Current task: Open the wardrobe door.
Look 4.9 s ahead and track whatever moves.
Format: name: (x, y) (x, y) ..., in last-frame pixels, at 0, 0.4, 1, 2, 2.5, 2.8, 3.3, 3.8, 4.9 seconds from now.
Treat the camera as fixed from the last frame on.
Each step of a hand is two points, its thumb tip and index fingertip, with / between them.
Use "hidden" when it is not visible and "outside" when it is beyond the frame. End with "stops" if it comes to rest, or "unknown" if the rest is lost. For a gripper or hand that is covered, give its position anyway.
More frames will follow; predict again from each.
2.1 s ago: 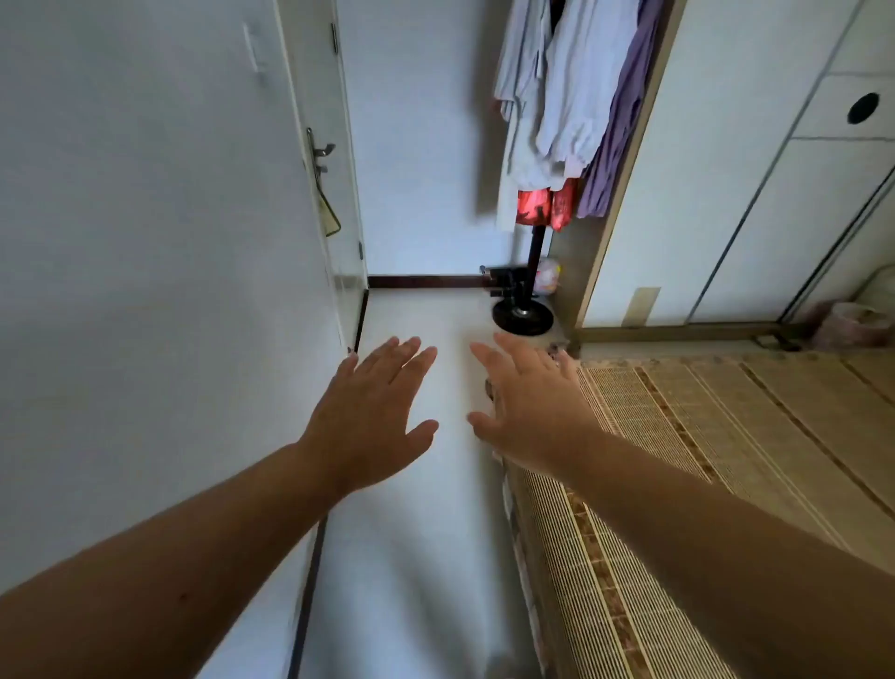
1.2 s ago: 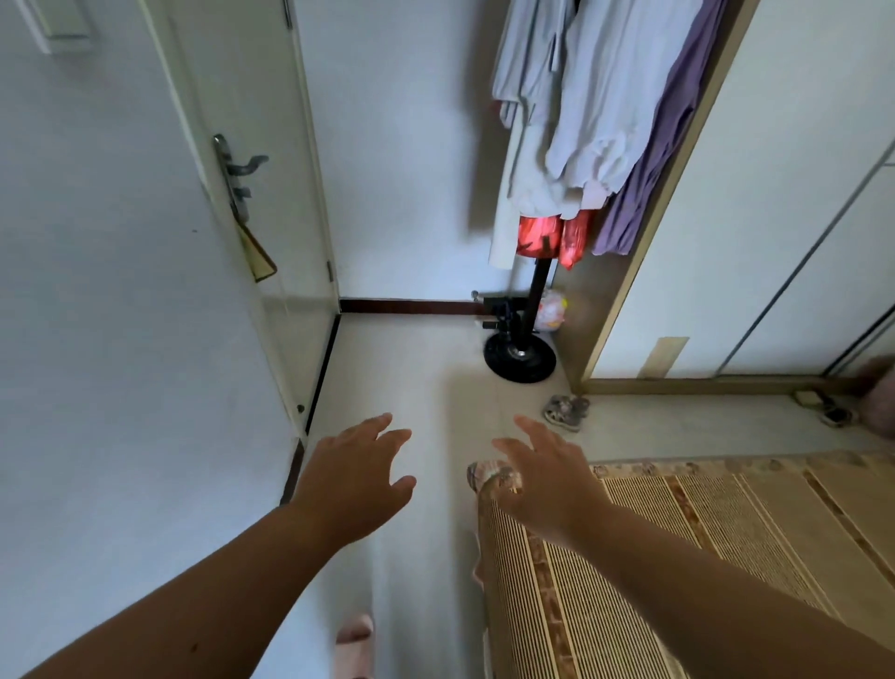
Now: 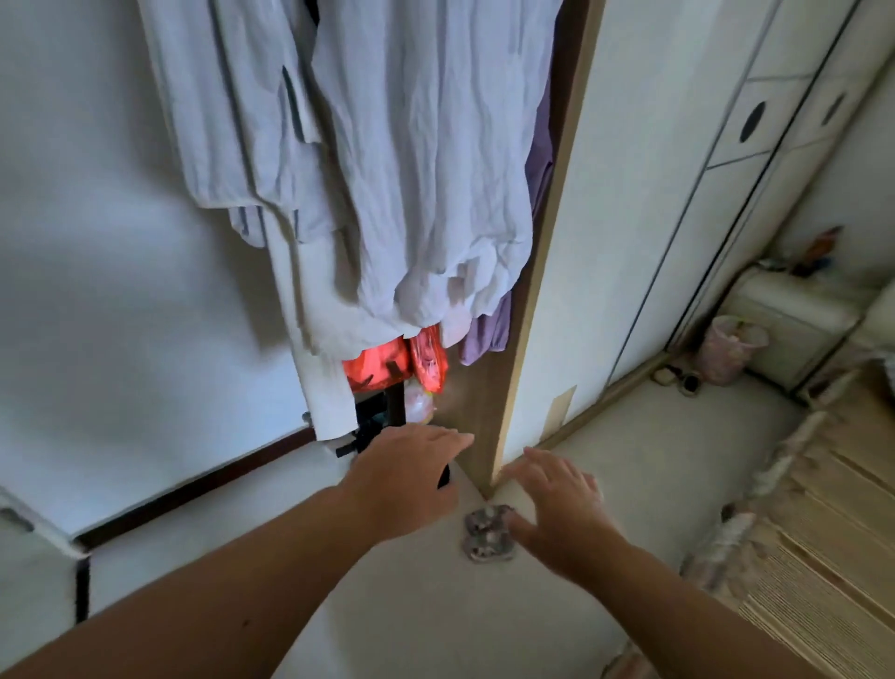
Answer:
white sliding wardrobe door: (629, 182) (629, 182) (629, 182) outside outside outside outside outside outside
left hand: (458, 477)/(470, 425) (540, 356)/(553, 333) (639, 294)/(645, 273) (707, 36)/(704, 3) outside outside outside outside outside
right hand: (500, 512)/(498, 460) (581, 371)/(594, 343) (666, 301)/(674, 280) (707, 19)/outside outside outside outside outside outside

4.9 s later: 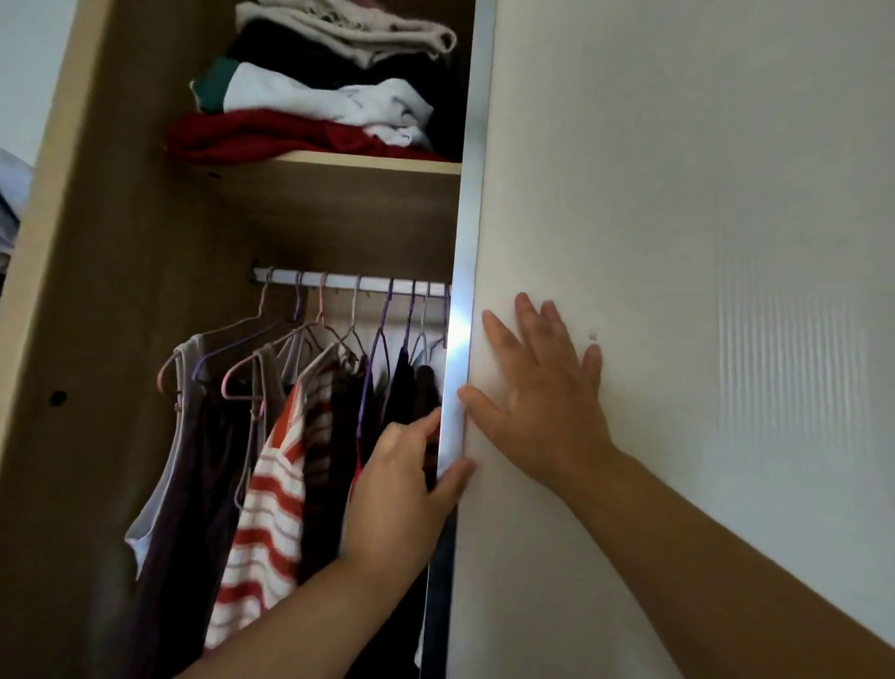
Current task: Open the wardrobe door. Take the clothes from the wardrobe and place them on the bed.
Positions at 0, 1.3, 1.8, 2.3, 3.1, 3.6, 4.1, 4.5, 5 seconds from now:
white sliding wardrobe door: (741, 378) outside (697, 404) stops
white tank top on pink hanger: (165, 469) (165, 469) (165, 469) (165, 469) (132, 435) (162, 430) (128, 478) outside outside
left hand: (471, 458)/(457, 397) (692, 502)/(673, 418) (391, 541)/(400, 461) (26, 402)/(65, 360) (68, 311)/(47, 240) (72, 315)/(47, 241) (69, 314)/(35, 245) (211, 452)/(217, 364) outside
right hand: (461, 379)/(488, 306) (667, 402)/(700, 334) (440, 484)/(442, 429) (148, 426)/(167, 391) (202, 332)/(213, 333) (256, 321)/(245, 329) (267, 322)/(266, 347) (306, 475)/(269, 506) unknown

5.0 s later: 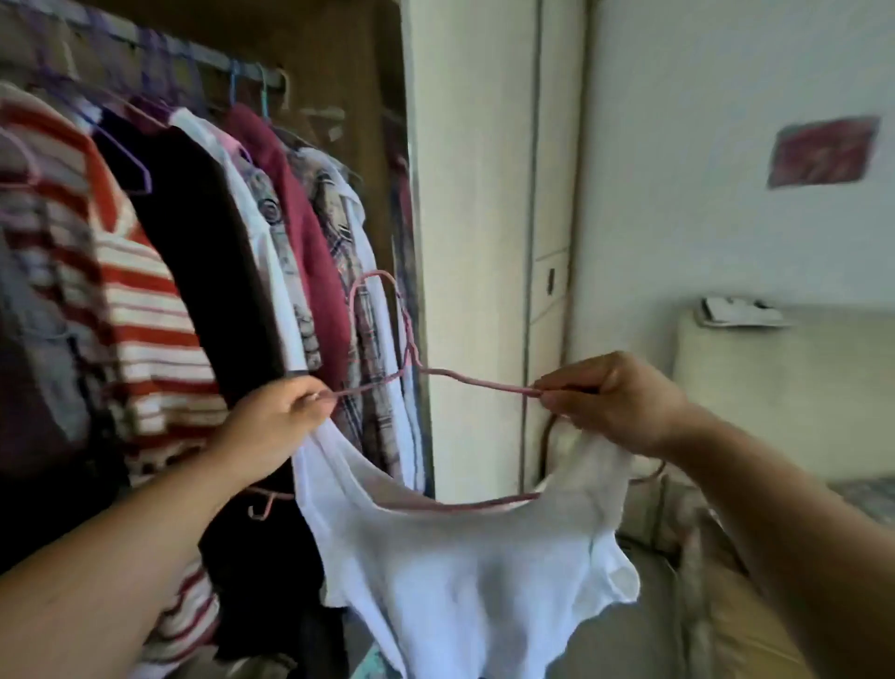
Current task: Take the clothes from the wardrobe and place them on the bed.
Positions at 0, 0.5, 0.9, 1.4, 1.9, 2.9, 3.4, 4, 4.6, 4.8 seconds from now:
white tank top on pink hanger: (468, 581) outside hidden hidden hidden hidden hidden hidden hidden hidden
left hand: (336, 402)/(336, 411) (602, 677)/outside unknown
right hand: (539, 402)/(530, 406) outside unknown

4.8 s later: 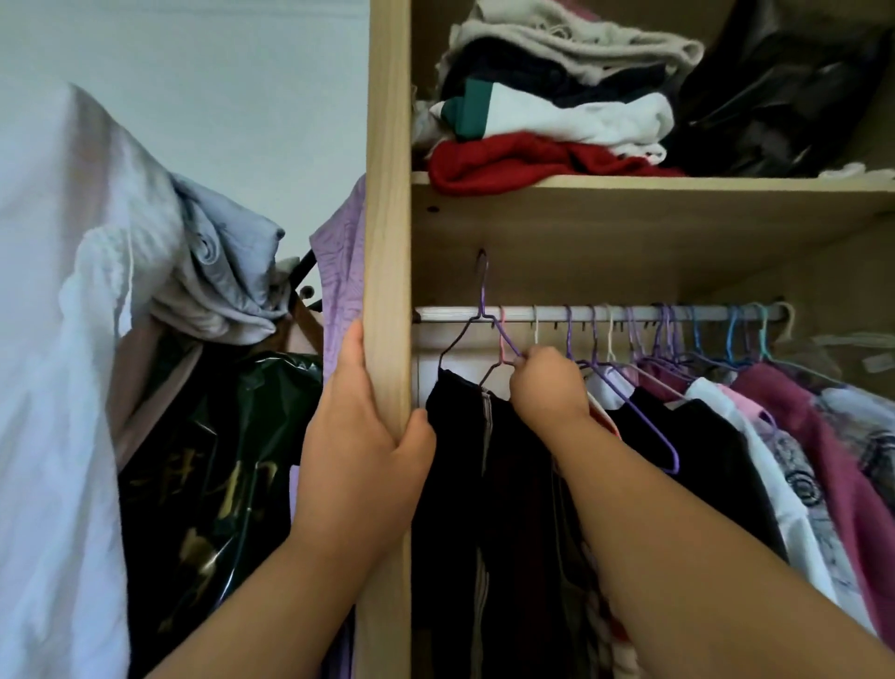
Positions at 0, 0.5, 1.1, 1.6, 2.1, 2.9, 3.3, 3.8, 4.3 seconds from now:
maroon side-striped shorts on purple hanger: (489, 532) outside hidden hidden hidden hidden hidden hidden hidden
left hand: (431, 409)/(362, 307) (459, 476)/(447, 360) outside unknown
right hand: (527, 367)/(524, 375) (771, 449)/(761, 470) unknown

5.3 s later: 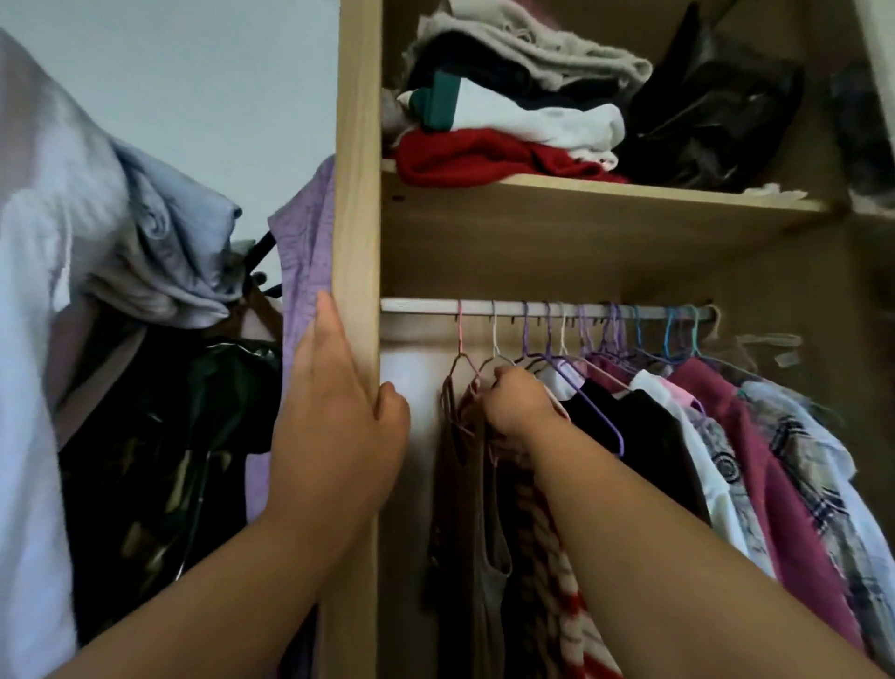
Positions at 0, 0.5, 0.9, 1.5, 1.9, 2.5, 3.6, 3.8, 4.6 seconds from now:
gray-brown tank top on pink hanger: (471, 532) (475, 516) (546, 645) hidden hidden hidden hidden hidden hidden
left hand: (385, 386)/(319, 285) (383, 383)/(322, 278) (442, 415)/(367, 300) outside unknown
right hand: (488, 386)/(490, 391) (512, 361)/(515, 375) (656, 417)/(661, 439) unknown

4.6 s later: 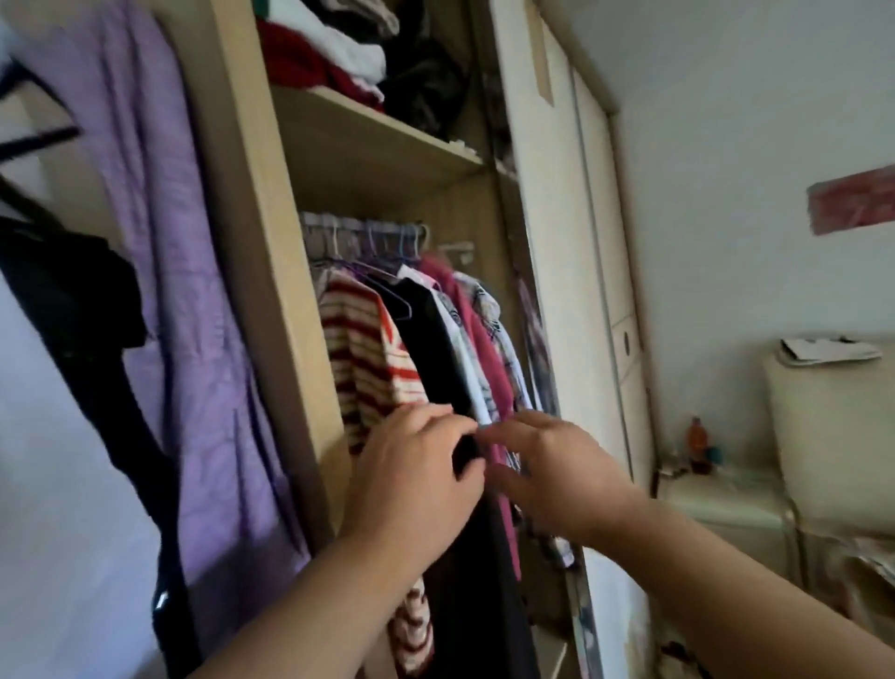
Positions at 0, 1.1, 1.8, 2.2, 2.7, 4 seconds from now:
red and white striped shirt on white hanger: (371, 371) (358, 389) (433, 372) (546, 450) outside hidden
left hand: (478, 459)/(474, 417) (284, 263)/(242, 153) (336, 278)/(331, 194) (404, 378)/(381, 338) (566, 496)/(562, 501) unknown
right hand: (480, 464)/(467, 427) (355, 287)/(344, 290) (449, 254)/(441, 263) (571, 332)/(563, 339) outside unknown

